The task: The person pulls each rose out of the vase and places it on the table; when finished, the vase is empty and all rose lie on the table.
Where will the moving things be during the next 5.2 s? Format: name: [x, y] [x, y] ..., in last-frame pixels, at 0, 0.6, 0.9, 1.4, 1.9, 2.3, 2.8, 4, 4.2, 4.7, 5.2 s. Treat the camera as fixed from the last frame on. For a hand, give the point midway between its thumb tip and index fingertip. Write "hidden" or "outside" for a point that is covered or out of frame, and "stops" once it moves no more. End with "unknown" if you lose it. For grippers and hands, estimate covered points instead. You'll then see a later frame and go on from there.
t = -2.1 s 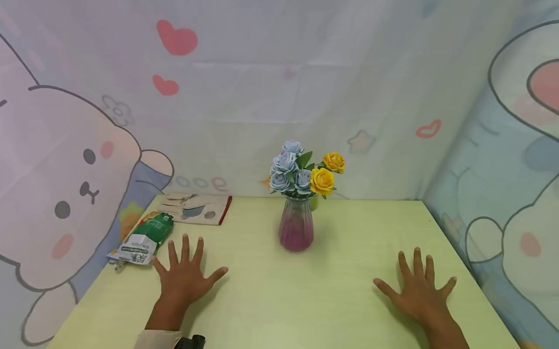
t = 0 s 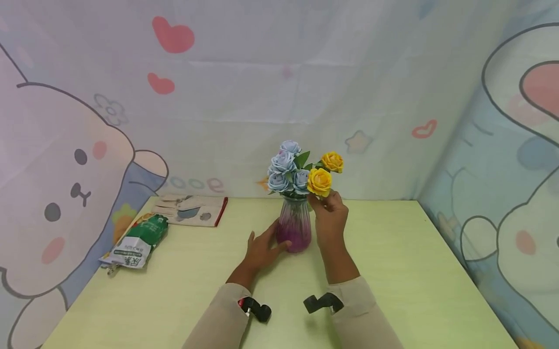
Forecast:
yellow rose: [320, 181] [337, 171] [342, 168] [355, 156] [348, 155] [358, 149] [395, 150] [362, 180] [350, 191] [334, 203] [328, 208]
right hand: [309, 189] [321, 175] [323, 173] [322, 182] [315, 181] [318, 181] [337, 174] [342, 209] [337, 220] [328, 232] [325, 235]

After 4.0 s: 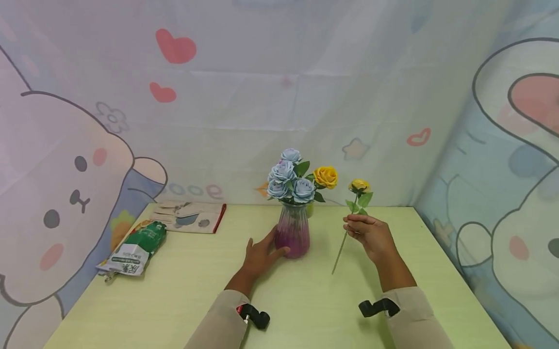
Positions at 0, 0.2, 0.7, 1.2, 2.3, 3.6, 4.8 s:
yellow rose: [360, 187] [348, 198] [332, 209] [327, 215] [321, 219] stops
right hand: [341, 216] [335, 226] [327, 239] [323, 241] [320, 242] [311, 196] [313, 189]

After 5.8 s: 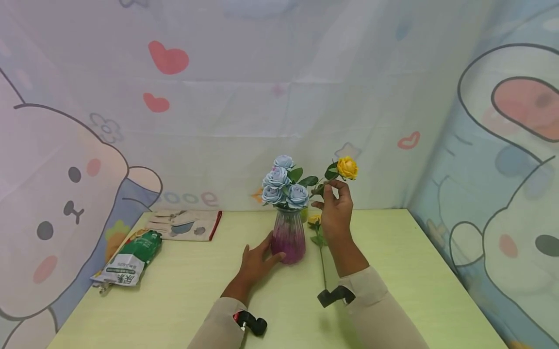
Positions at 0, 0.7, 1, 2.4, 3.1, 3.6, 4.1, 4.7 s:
yellow rose: [347, 168] [354, 158] [349, 155] [385, 162] [395, 182] [370, 189] [357, 197] [352, 204]
right hand: [322, 184] [311, 188] [309, 189] [327, 183] [348, 189] [336, 210] [337, 229] [351, 235]

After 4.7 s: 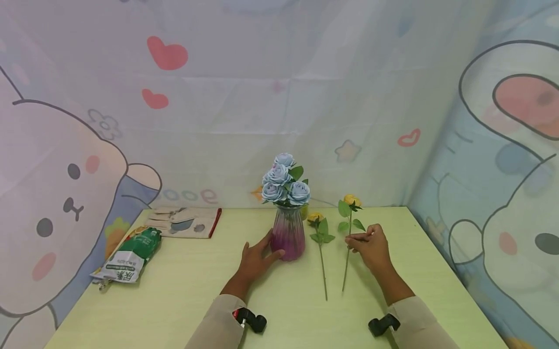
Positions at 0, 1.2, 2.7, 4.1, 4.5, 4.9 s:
yellow rose: [352, 202] [341, 219] [336, 218] hidden [340, 217] [340, 217]
right hand: [351, 232] [336, 244] [336, 241] [301, 199] [297, 198] [295, 197]

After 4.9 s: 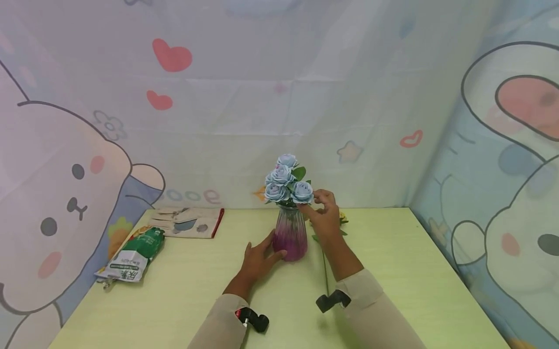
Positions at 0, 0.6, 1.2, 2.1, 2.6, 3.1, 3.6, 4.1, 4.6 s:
light blue rose: [302, 192] [312, 180] [314, 174] [327, 159] [338, 155] [351, 147] [364, 140] [369, 151] [371, 159]
right hand: [298, 198] [305, 190] [304, 187] [308, 180] [313, 176] [322, 179] [328, 173] [329, 177] [327, 181]

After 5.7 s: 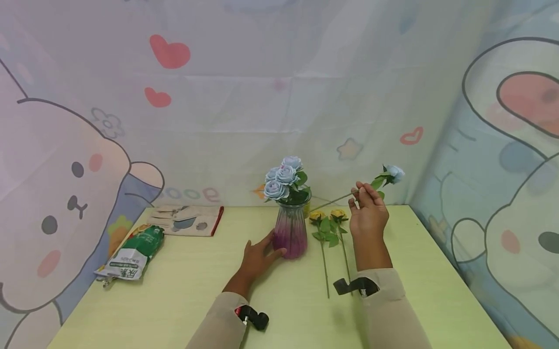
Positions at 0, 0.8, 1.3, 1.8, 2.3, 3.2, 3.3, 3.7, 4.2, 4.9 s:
light blue rose: [394, 174] [362, 186] [360, 204] [355, 213] [356, 218] [353, 220] [353, 220] [354, 220] [354, 221] hidden
right hand: [355, 184] [352, 212] [355, 229] [351, 237] [351, 236] [349, 237] [350, 237] [352, 238] [349, 230] [323, 209]

